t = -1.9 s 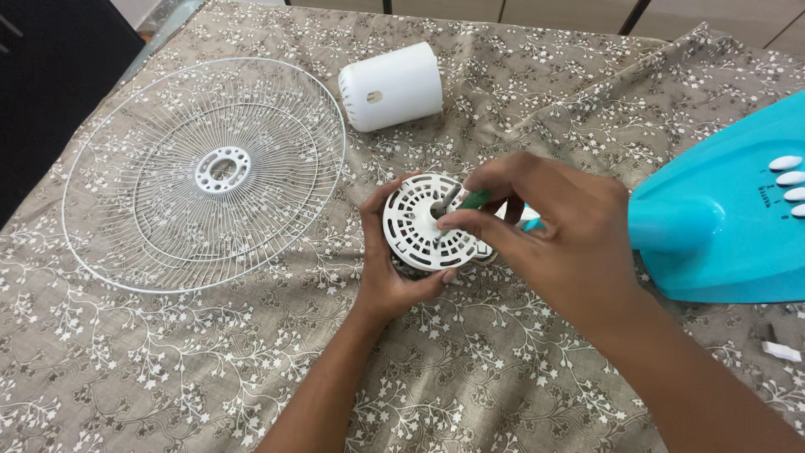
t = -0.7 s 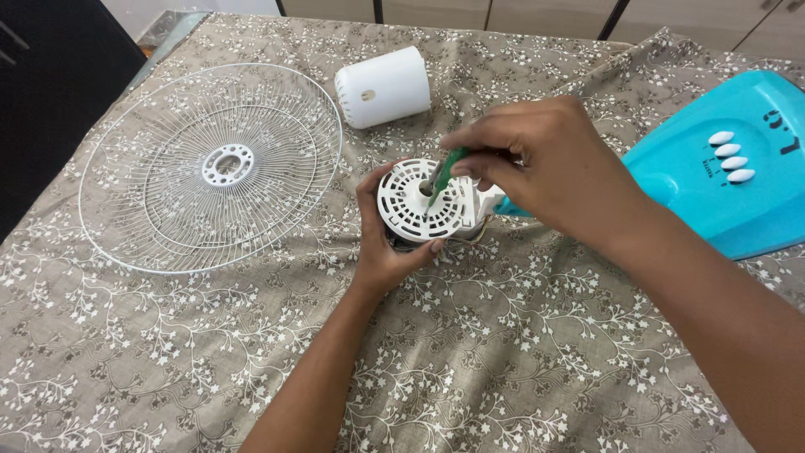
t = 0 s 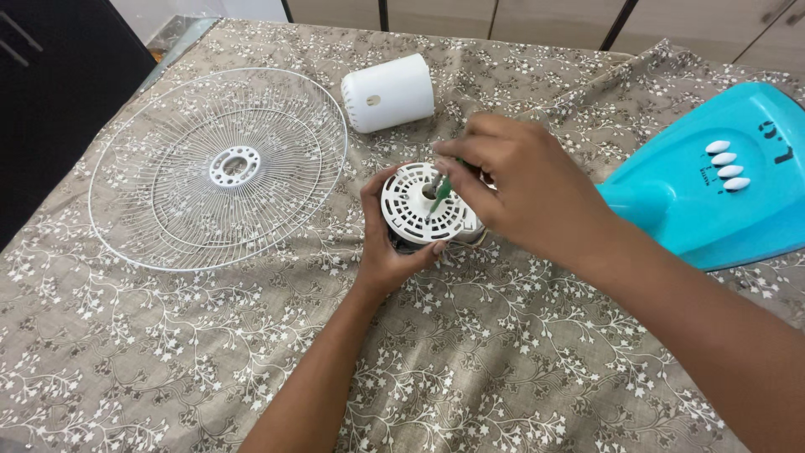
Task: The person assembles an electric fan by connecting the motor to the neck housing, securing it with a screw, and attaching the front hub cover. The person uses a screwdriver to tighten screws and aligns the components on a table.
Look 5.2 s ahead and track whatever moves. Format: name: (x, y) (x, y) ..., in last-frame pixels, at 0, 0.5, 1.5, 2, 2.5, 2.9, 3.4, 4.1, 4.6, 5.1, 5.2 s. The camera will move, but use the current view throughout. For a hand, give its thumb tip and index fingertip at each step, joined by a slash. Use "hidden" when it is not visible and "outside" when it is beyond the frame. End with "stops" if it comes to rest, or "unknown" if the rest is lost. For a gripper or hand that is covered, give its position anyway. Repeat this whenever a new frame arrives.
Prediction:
right hand: (436, 171)/(446, 153) (448, 185)/(458, 162) (456, 190)/(457, 163) (440, 178)/(490, 179) (447, 182)/(453, 164) (444, 187)/(475, 176) (443, 165)/(461, 164) (454, 182)/(486, 174) (436, 170)/(475, 170) (456, 188)/(445, 161) (466, 193)/(453, 165)

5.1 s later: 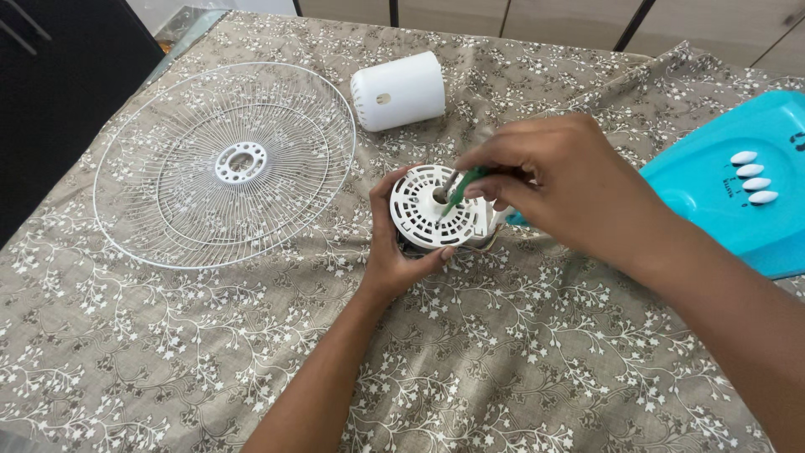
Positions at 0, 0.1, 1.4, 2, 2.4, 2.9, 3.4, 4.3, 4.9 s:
green screwdriver: (462, 187) (466, 191) (457, 195) (458, 195) (475, 196) (473, 207) (453, 207) stops
right hand: (473, 195)/(462, 167) (482, 201)/(470, 171) (456, 182)/(490, 166) (458, 188)/(493, 167) (481, 187)/(524, 176) (471, 221)/(479, 202) (473, 208)/(471, 190) (470, 211)/(476, 195) (488, 206)/(473, 196)

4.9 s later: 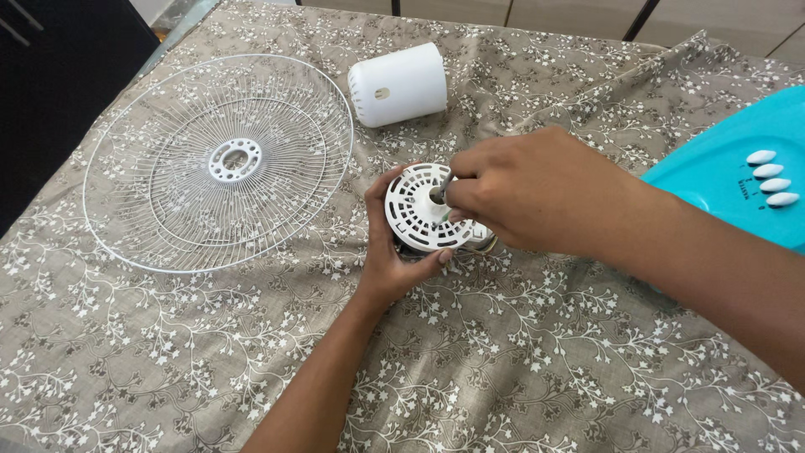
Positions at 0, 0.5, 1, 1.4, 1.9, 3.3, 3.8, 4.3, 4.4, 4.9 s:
green screwdriver: (449, 215) (446, 213) (531, 265) (594, 304) (667, 348) hidden hidden hidden hidden hidden
right hand: (487, 210)/(472, 200) (477, 210)/(464, 200) (460, 218)/(458, 209) (451, 214)/(469, 212) (662, 353)/(663, 315) (622, 366)/(619, 346) (489, 211)/(473, 200) (471, 209)/(458, 199) (470, 208)/(461, 197) (463, 217)/(454, 204)

